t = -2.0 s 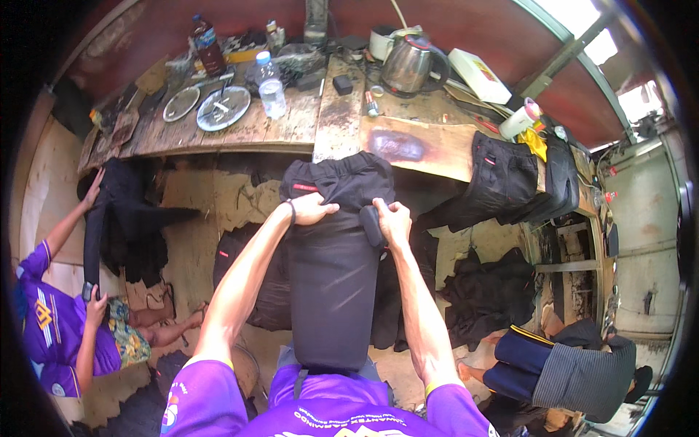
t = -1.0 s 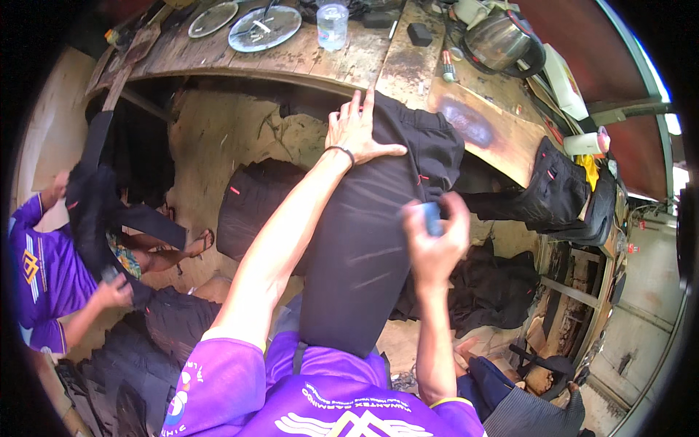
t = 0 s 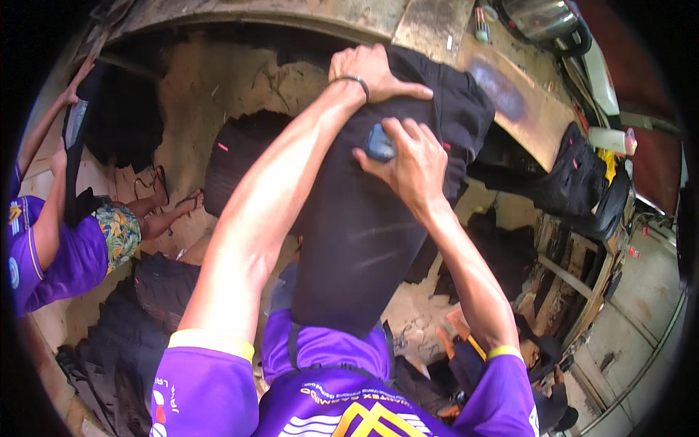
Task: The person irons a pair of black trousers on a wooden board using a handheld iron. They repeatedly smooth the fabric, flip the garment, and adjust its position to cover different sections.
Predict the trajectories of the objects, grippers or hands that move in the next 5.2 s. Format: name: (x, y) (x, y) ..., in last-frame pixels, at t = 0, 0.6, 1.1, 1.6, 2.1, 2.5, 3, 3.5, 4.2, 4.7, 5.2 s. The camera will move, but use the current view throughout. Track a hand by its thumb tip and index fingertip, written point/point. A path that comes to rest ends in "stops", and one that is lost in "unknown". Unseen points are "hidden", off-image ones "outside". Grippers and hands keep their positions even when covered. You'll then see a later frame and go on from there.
black trousers with red tag: (366, 197) (375, 184) (374, 188) (374, 187) (374, 198) (374, 200) (363, 185) (343, 210) (390, 328) (429, 243) (429, 243)
blue and black handheld block (iron): (382, 142) (362, 224) (357, 282) (352, 291) (325, 284) (325, 323) (346, 344) (403, 313) (380, 379) (432, 276) (375, 345)
left hand: (427, 100)/(370, 62) (425, 97)/(370, 66) (424, 96)/(371, 62) (429, 93)/(373, 58) (424, 85)/(367, 62) (424, 87)/(366, 60) (351, 72)/(345, 85) (314, 205)/(317, 179) (352, 354)/(366, 336) (436, 290)/(450, 260) (272, 182)/(271, 152)
right hand: (362, 159)/(387, 136) (350, 229)/(371, 210) (347, 267)/(365, 249) (331, 295)/(347, 260) (325, 295)/(323, 260) (324, 335)/(325, 303) (336, 341)/(345, 335) (425, 294)/(420, 295) (403, 366)/(394, 367) (451, 259)/(463, 257) (378, 321)/(385, 320)

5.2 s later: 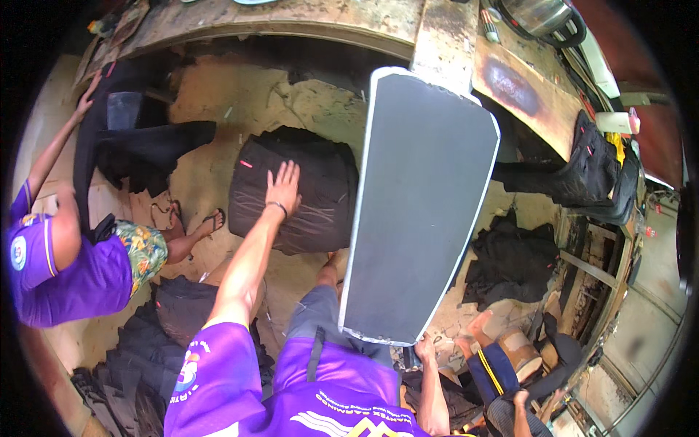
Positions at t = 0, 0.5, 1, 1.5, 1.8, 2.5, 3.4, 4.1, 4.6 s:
black trousers with red tag: (297, 191) (293, 193) (310, 307) (352, 342) (389, 386) (426, 299) (434, 228) (424, 244) (443, 214)
blue and black handheld block (iron): (411, 356) (404, 350) hidden hidden hidden hidden (454, 253) (456, 254) hidden
left hand: (298, 197)/(295, 167) (292, 184)/(288, 158) (335, 318)/(324, 304) (360, 344)/(357, 330) (361, 364)/(349, 355) (417, 293)/(428, 250) (319, 186)/(323, 187) (360, 169)/(322, 153) (376, 127)/(341, 120)
right hand: (413, 331)/(419, 330) (405, 324)/(411, 317) (390, 269)/(420, 212) (403, 342)/(405, 315) (380, 355)/(386, 330) (436, 278)/(459, 266) (443, 209)/(443, 221) (441, 214)/(448, 230) (434, 240)/(447, 238)

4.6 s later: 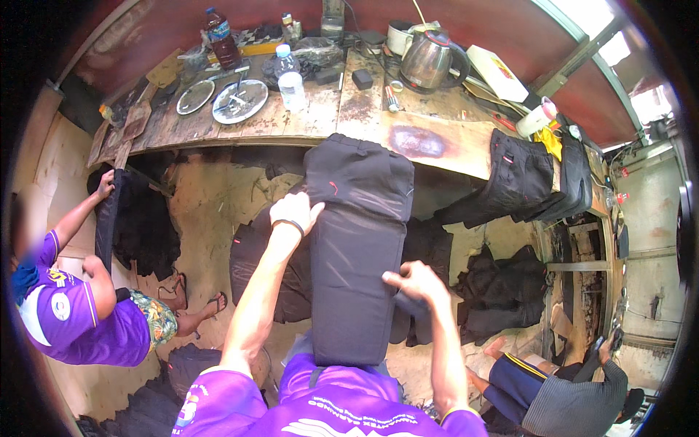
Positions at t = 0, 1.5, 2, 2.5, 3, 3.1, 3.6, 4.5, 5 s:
black trousers with red tag: (354, 246) (348, 237) (353, 241) (355, 235) (358, 231) (360, 231) (361, 233) (359, 248) (361, 254)
blue and black handheld block (iron): hidden (344, 249) (329, 329) (337, 313) (345, 317) (349, 306) (352, 302) (346, 344) (348, 319)
left hand: (323, 205)/(300, 205) (396, 174)/(381, 141) (394, 168)/(378, 138) (396, 165)/(380, 134) (396, 163)/(377, 133) (395, 163)/(376, 132) (395, 160)/(377, 130) (394, 157)/(376, 127) (393, 156)/(374, 125)
right hand: (384, 279)/(400, 277) (334, 259)/(339, 224) (330, 329)/(323, 307) (343, 316)/(333, 295) (342, 312)/(341, 289) (349, 297)/(346, 273) (346, 311)/(349, 286) (343, 353)/(341, 328) (340, 338)/(352, 314)

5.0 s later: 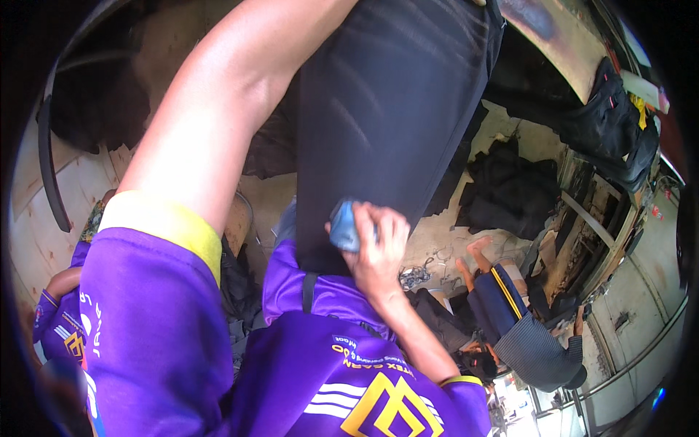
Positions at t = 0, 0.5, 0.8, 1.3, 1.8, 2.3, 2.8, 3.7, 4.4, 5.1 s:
black trousers with red tag: (382, 120) (380, 113) (382, 130) (382, 107) (392, 89) (368, 117) (357, 171) (372, 123) (360, 182) (361, 159)
blue and black handheld block (iron): (347, 226) (345, 273) (365, 99) (335, 229) (338, 173) (328, 291) (354, 314) hidden (303, 254) (347, 123)
left hand: outside (476, 3)/outside (476, 4)/outside (479, 8)/outside (475, 12)/outside outside (341, 89)/(289, 53) (359, 6)/outside (274, 97)/(274, 90) (293, 73)/(292, 68)
right hand: (333, 249)/(355, 223) (333, 274)/(345, 241) (342, 156)/(363, 116) (338, 234)/(340, 196) (346, 198)/(343, 152) (314, 285)/(345, 266) (342, 312)/(352, 300) (417, 124)/(465, 113) (285, 259)/(302, 207) (322, 129)/(355, 78)

